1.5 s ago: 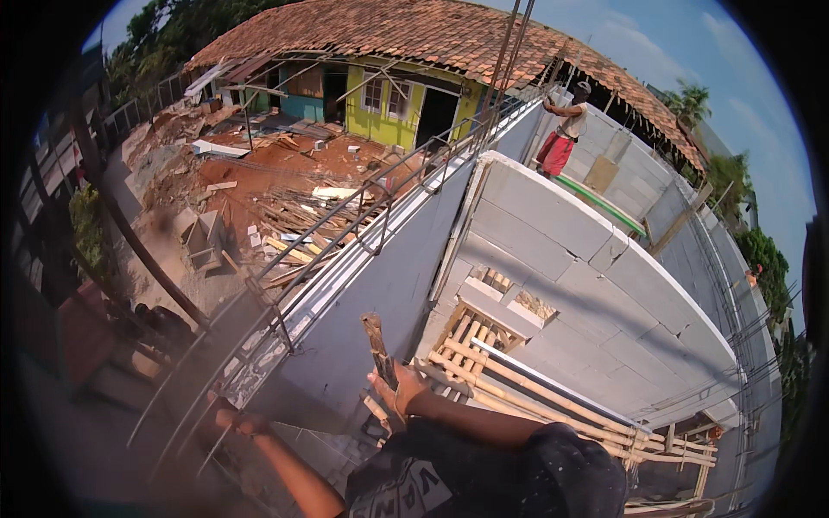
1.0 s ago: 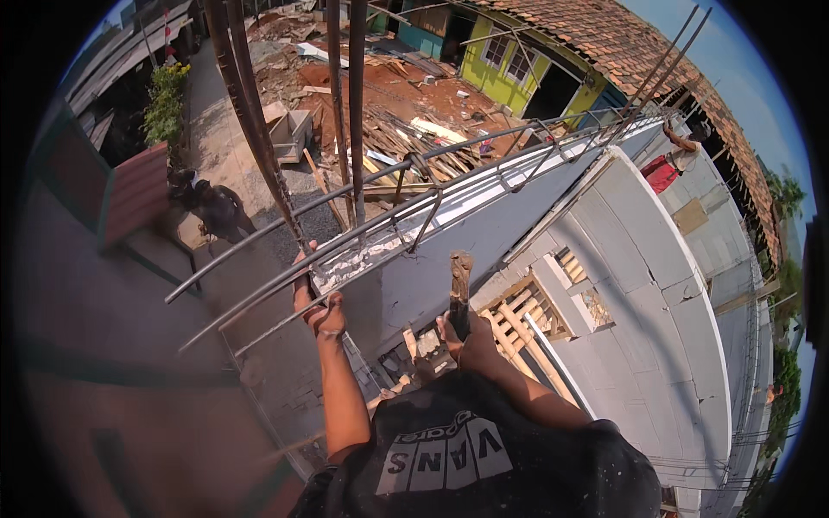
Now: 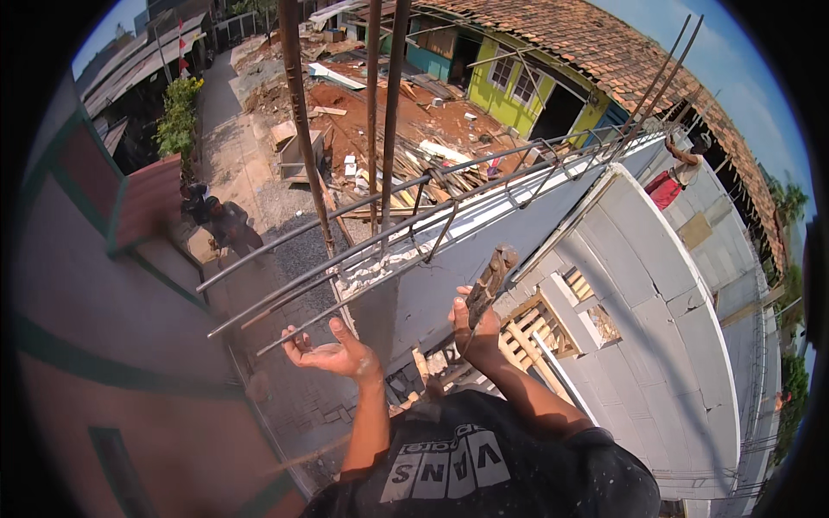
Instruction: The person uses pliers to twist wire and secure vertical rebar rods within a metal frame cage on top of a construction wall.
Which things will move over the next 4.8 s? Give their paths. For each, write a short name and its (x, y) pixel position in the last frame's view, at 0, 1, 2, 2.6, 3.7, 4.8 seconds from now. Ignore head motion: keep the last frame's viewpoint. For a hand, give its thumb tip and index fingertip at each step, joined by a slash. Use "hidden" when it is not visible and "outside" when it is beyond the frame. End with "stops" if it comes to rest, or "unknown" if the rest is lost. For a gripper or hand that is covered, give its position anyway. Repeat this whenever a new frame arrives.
long steel rebar cage: (434, 214) (485, 70) hidden outside (426, 109) (432, 213)
rusty pliers: (486, 287) (580, 69) hidden hidden (529, 81) (514, 201)
right hand: (454, 300)/(459, 289) (559, 42)/(554, 43) unknown

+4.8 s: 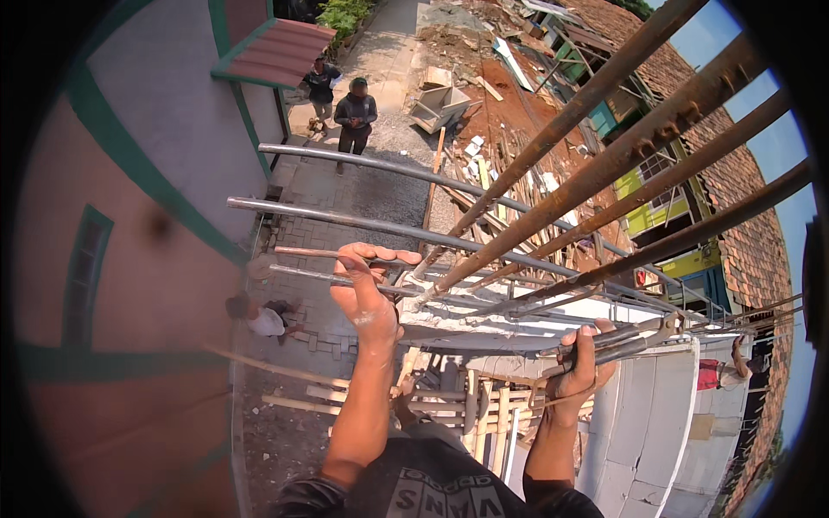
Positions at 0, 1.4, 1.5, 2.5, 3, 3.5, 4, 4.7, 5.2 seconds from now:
long steel rebar cage: (544, 278) (556, 274) (553, 275) (530, 277) (535, 264) (595, 288) (652, 287) hidden hidden
rusty pliers: (624, 341) (546, 309) (546, 309) (580, 407) (601, 385) (622, 309) (663, 298) hidden hidden
left hand: (344, 258)/(374, 255) (347, 290)/(351, 267) (327, 280)/(341, 251) (356, 256)/(363, 233) (355, 261)/(362, 232) (287, 265)/(261, 224) (216, 76)/(310, 45) unknown
right hand: (586, 330)/(595, 317) (496, 333)/(510, 304) (493, 337)/(505, 305) (536, 377)/(537, 376) (570, 377)/(570, 364) (624, 296)/(603, 248) (681, 285)/(652, 223) unknown

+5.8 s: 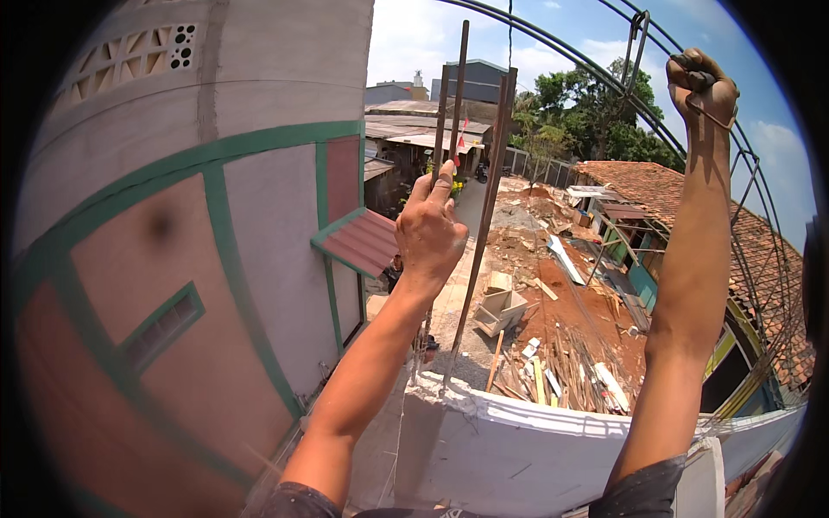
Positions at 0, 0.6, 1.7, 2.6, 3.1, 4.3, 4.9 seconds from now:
long steel rebar cage: (641, 78) (623, 122) (622, 122) (626, 106) (606, 149) (614, 120) (614, 115)
rusty pliers: (697, 71) (693, 127) (689, 128) (696, 110) (683, 151) (685, 119) (687, 116)
left hand: (444, 204)/(446, 158) (443, 200)/(443, 164) (480, 224)/(476, 190) (478, 232)/(473, 210) (481, 225)/(470, 206) (490, 240)/(487, 179) (495, 235)/(429, 152)
right hand: (691, 52)/(690, 55) (681, 99)/(682, 105) (683, 102)/(684, 106) (684, 82)/(684, 86) (675, 129)/(678, 135) (678, 97)/(677, 101) (678, 92)/(679, 95)

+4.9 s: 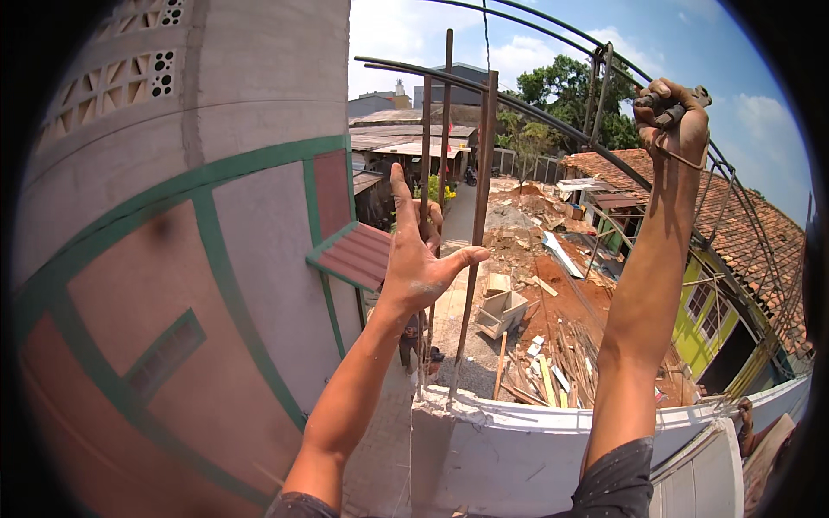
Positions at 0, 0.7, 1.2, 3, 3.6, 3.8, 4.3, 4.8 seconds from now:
long steel rebar cage: (602, 110) (597, 148) (586, 177) (517, 341) (510, 386) (508, 381) (500, 385) (513, 385)
rusty pliers: (676, 105) (671, 141) (664, 166) (557, 265) (538, 338) (540, 336) (550, 309) (541, 317)
left hand: (492, 248)/(418, 168) (481, 236)/(429, 212) (433, 165)/(401, 139) (429, 368)/(409, 330) (426, 424)/(406, 374) (407, 384)/(404, 375) (403, 390)/(384, 389) (407, 378)/(403, 361)
right hand: (665, 81)/(666, 84) (654, 123)/(655, 131) (654, 142)/(649, 148) (564, 292)/(570, 278) (546, 359)/(550, 348) (547, 352)/(550, 341) (543, 331)/(547, 337) (539, 340)/(547, 341)

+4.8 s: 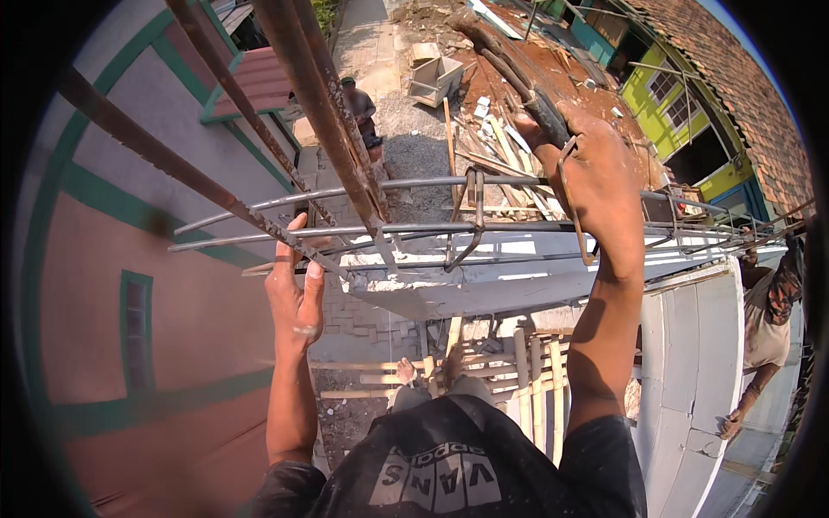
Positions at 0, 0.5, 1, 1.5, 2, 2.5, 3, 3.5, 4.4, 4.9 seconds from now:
long steel rebar cage: (499, 227) (496, 216) (555, 248) (553, 283) (605, 244) (527, 375) (487, 282) (501, 228) (481, 224) (499, 229)
rusty pliers: (528, 93) (637, 86) (759, 248) (765, 251) (769, 263) (736, 234) (729, 250) (688, 397) (570, 420) (498, 354)
left hand: (316, 259)/(303, 225) (346, 286)/(309, 244) (347, 273)/(312, 253) (315, 288)/(286, 262) (283, 283)/(264, 258) (354, 167)/(383, 202) (461, 202)/(467, 250) (364, 223)/(392, 248) (314, 304)/(317, 280) (357, 277)/(341, 256)
right hand: (533, 138)/(546, 136) (556, 109)/(572, 143) (747, 221)/(725, 214) (731, 250)/(723, 248) (730, 258)/(727, 255) (709, 235)/(712, 230) (715, 221)/(718, 212) (682, 366)/(667, 356) (570, 399)/(551, 403) (465, 362)/(466, 370)

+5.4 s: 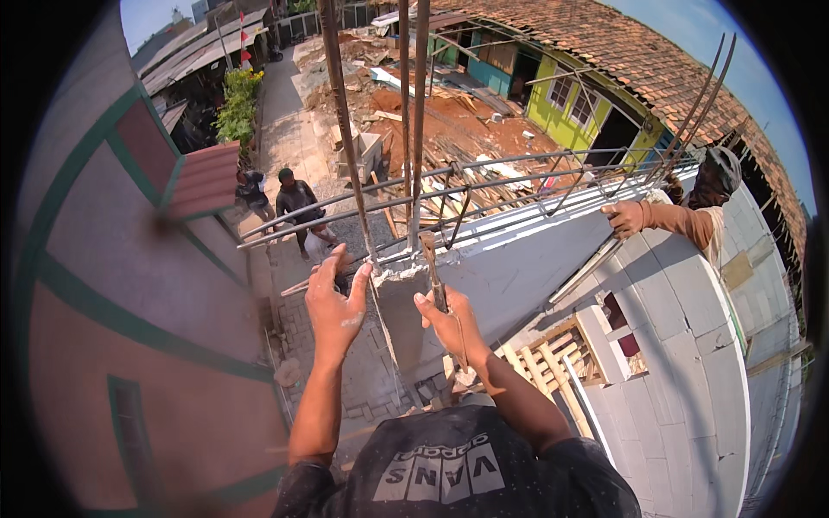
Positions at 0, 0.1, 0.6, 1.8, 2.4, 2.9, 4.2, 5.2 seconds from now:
long steel rebar cage: (473, 201) (473, 201) (483, 193) (471, 196) outside outside hidden outside
rusty pliers: (434, 275) (458, 271) (483, 238) (530, 186) (613, 1) outside hidden hidden
left hand: (369, 273)/(350, 253) (331, 251)/(311, 227) (305, 229)/(313, 211) (260, 225)/(295, 217) unknown
right hand: (419, 296)/(429, 310) (424, 287)/(430, 302) (456, 254)/(459, 262) (523, 164)/(515, 143) outside unknown

